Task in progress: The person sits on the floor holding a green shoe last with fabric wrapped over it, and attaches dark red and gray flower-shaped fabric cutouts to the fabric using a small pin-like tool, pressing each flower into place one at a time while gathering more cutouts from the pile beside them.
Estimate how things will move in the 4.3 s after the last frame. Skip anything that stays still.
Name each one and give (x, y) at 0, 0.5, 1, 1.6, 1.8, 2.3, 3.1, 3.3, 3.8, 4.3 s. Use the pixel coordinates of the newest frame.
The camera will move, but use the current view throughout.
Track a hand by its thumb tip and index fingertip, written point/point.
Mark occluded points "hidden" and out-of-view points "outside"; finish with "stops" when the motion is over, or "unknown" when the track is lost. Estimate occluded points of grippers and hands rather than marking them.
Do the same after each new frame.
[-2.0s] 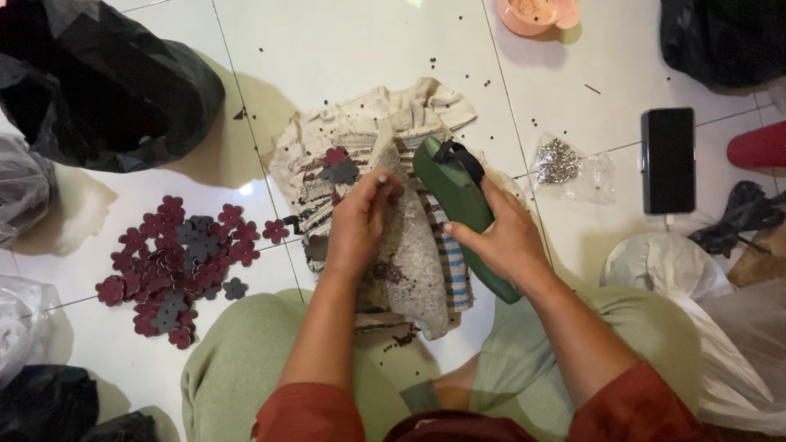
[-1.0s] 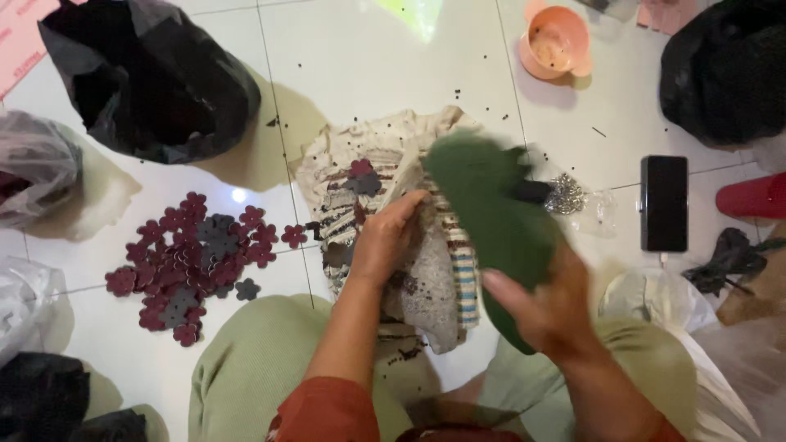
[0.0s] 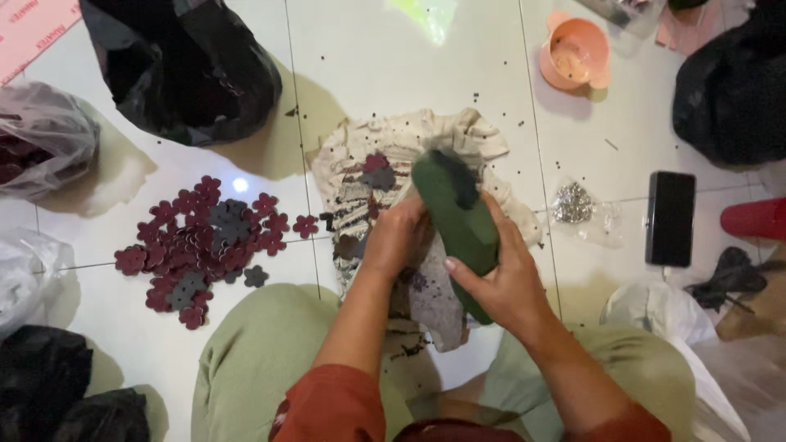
green shoe last: (459, 227) (478, 239) (508, 237) (504, 235) (500, 234) (501, 232) (499, 232) stops
small metal hole punch: hidden (425, 186) (372, 188) (310, 191) (364, 165) (405, 178) (408, 195) (411, 197) (422, 200) (434, 202)
red and gray flower cutout: (378, 178) (378, 178) (378, 178) (378, 178) (384, 176) (400, 190) (429, 216) (428, 215) (433, 214) hidden
left hand: (429, 215)/(438, 199) (422, 196)/(426, 185) (424, 207)/(427, 186) (321, 198)/(307, 189) (371, 172)/(362, 161) (410, 190)/(401, 178) (411, 198)/(414, 185) (412, 199)/(417, 184) (422, 202)/(428, 192) (434, 217)/(440, 201)
right hand: (459, 270)/(496, 205) (471, 268)/(505, 220) (521, 221)/(490, 228) (522, 210)/(480, 225) (511, 212)/(477, 226) (510, 217)/(485, 227) (508, 218)/(484, 234) (507, 218)/(484, 236) (506, 222)/(487, 237) (488, 237)/(489, 221)

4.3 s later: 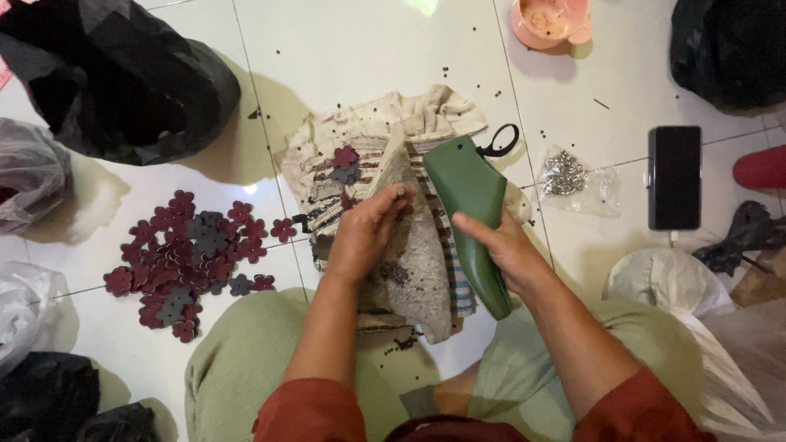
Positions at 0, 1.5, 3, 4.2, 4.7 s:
green shoe last: (470, 215) (442, 221) (460, 234) (474, 215) (468, 214)
small metal hole punch: (400, 190) hidden (389, 178) (237, 213) (386, 188)
left hand: (403, 206)/(406, 189) (406, 212)/(408, 195) (390, 189)/(395, 177) (268, 213)/(263, 210) (391, 195)/(382, 177)
right hand: (461, 221)/(467, 203) (442, 265)/(473, 189) (453, 263)/(485, 197) (461, 230)/(484, 180) (457, 234)/(483, 175)

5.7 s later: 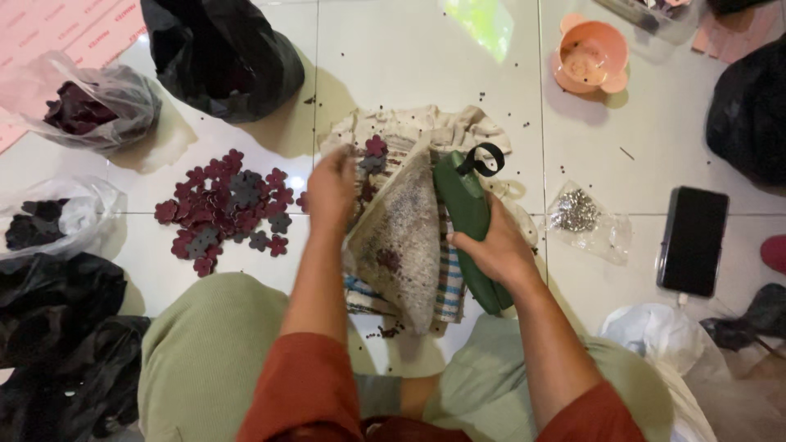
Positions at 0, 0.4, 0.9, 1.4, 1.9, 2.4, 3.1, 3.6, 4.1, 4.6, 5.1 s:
green shoe last: (469, 223) (470, 225) (470, 227) (473, 228) (473, 228) (471, 229) (541, 205) (442, 230) (442, 215) (569, 261) (456, 236)
small metal hole punch: (372, 171) (361, 163) (374, 190) (379, 180) (387, 182) (399, 187) (417, 188) (420, 188) (424, 188) (427, 188) (420, 186)
red and gray flower cutout: (373, 163) (374, 162) (395, 188) (413, 199) (413, 199) (413, 199) hidden hidden hidden hidden hidden
left hand: (348, 159)/(346, 149) (379, 165)/(363, 149) (386, 188)/(383, 179) (384, 182)/(390, 169) (391, 185)/(391, 177) (406, 196)/(409, 185) (415, 211)/(420, 189) (422, 218)/(429, 196) (422, 211)/(429, 187) (420, 209)/(429, 185) (419, 197)/(419, 181)
right hand: (455, 240)/(486, 190) (455, 243)/(491, 193) (456, 244)/(490, 190) (458, 248)/(496, 195) (456, 249)/(494, 197) (457, 250)/(492, 195) (505, 261)/(540, 220) (434, 256)/(470, 195) (420, 253)/(466, 189) (451, 253)/(500, 181) (442, 257)/(480, 200)

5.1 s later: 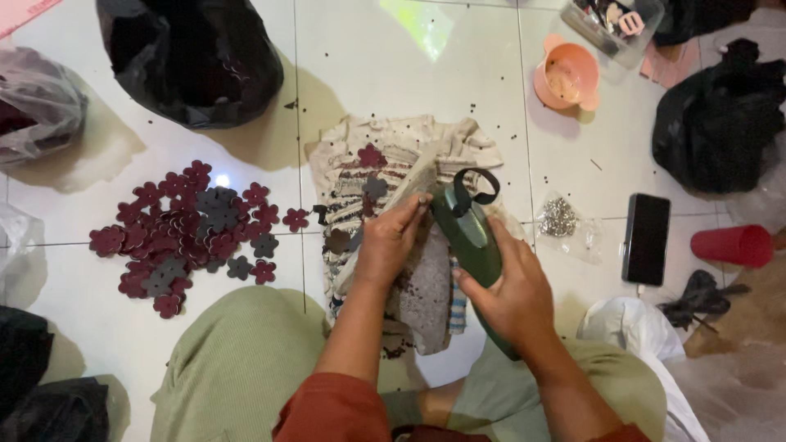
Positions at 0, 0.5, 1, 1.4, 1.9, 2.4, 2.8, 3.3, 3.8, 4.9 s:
green shoe last: (473, 252) (460, 243) (454, 250) (482, 252) (484, 237) (475, 241) (474, 243) (474, 243) (474, 244) (512, 221)
small metal hole punch: (424, 199) (400, 194) (402, 194) (407, 207) (293, 185) (348, 193) (401, 216) (375, 193) (382, 195) (424, 206)
red and gray flower cutout: hidden hidden hidden (414, 214) (289, 194) (244, 201) stops
red and gray flower cutout: (375, 188) (375, 188) (375, 188) (375, 188) (375, 188) (368, 188) (417, 210) (411, 216) (411, 216) hidden
left hand: (422, 210)/(423, 194) (406, 203)/(408, 192) (406, 204)/(407, 192) (408, 216)/(403, 197) (303, 201)/(287, 188) (364, 196)/(347, 188) (407, 223)/(404, 211) (386, 199)/(384, 183) (397, 202)/(397, 189) (420, 220)/(427, 201)
right hand: (459, 273)/(495, 215) (452, 278)/(484, 220) (449, 289)/(478, 225) (471, 263)/(490, 230) (470, 240)/(494, 209) (461, 252)/(495, 208) (459, 253)/(494, 208) (458, 253)/(493, 207) (458, 254)/(492, 207) (502, 253)/(512, 219)

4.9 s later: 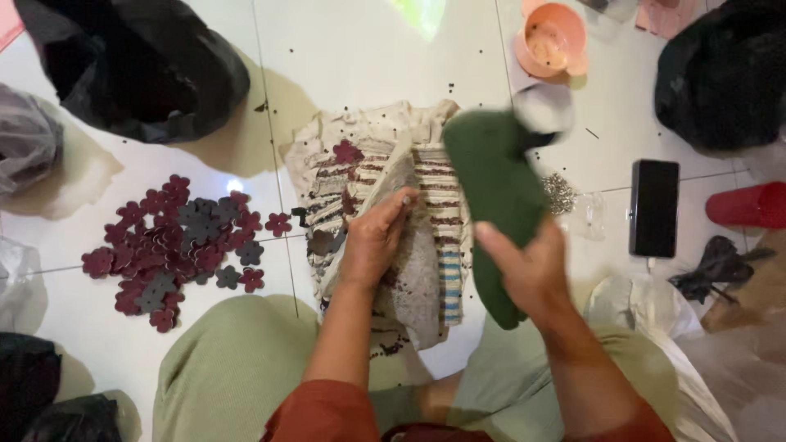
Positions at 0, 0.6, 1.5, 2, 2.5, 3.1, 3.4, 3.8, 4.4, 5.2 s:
green shoe last: (499, 203) (435, 231) (592, 178) (481, 217) (449, 234) (487, 229) (478, 228) (476, 228) (469, 231) (466, 231)
small metal hole punch: (408, 195) (413, 192) (421, 188) (418, 189) (400, 191) (395, 197) (242, 179) (357, 148) (402, 206) (366, 191)
red and gray flower cutout: hidden hidden hidden hidden hidden (402, 205) (245, 195) hidden hidden hidden
left hand: (406, 211)/(410, 190) (411, 217)/(414, 200) (415, 212)/(424, 184) (414, 208)/(416, 183) (403, 197)/(403, 180) (399, 200)/(392, 190) (277, 193)/(258, 184) (345, 154)/(347, 154) (405, 217)/(399, 201) (379, 194)/(381, 181)
right hand: (489, 237)/(500, 200) (435, 259)/(462, 187) (521, 258)/(562, 169) (467, 235)/(493, 187) (441, 268)/(468, 204) (476, 233)/(492, 208) (466, 232)/(484, 201) (464, 234)/(486, 201) (457, 235)/(480, 193) (452, 237)/(481, 192)

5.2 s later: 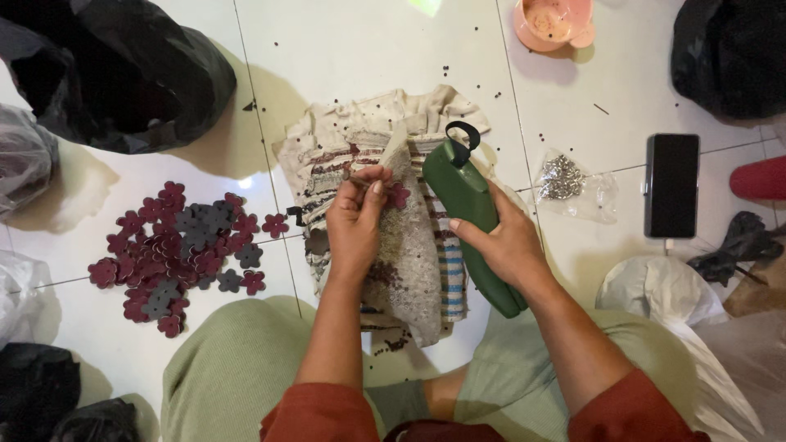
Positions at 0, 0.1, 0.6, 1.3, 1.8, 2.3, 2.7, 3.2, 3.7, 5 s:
green shoe last: (469, 219) (468, 218) (469, 219) (469, 220) (436, 220) (681, 239) (454, 209) (452, 214) (450, 222) (487, 198)
small metal hole punch: (365, 183) (367, 182) (366, 180) (394, 190) (405, 180) (416, 172) (411, 172) (405, 172) (398, 173) (219, 229)
left hand: (377, 186)/(379, 172) (380, 186)/(383, 172) (383, 186)/(390, 174) (400, 195)/(404, 180) (403, 204)/(406, 187) (412, 194)/(418, 170) (414, 199)/(420, 174) (412, 191)/(414, 166) (395, 181)/(399, 163) (226, 223)/(232, 223)
right hand: (455, 226)/(484, 177) (455, 226)/(485, 177) (456, 228)/(484, 177) (460, 239)/(490, 181) (437, 256)/(464, 186) (501, 265)/(544, 186) (457, 244)/(482, 170) (448, 233)/(476, 170) (445, 256)/(468, 187) (470, 206)/(495, 164)

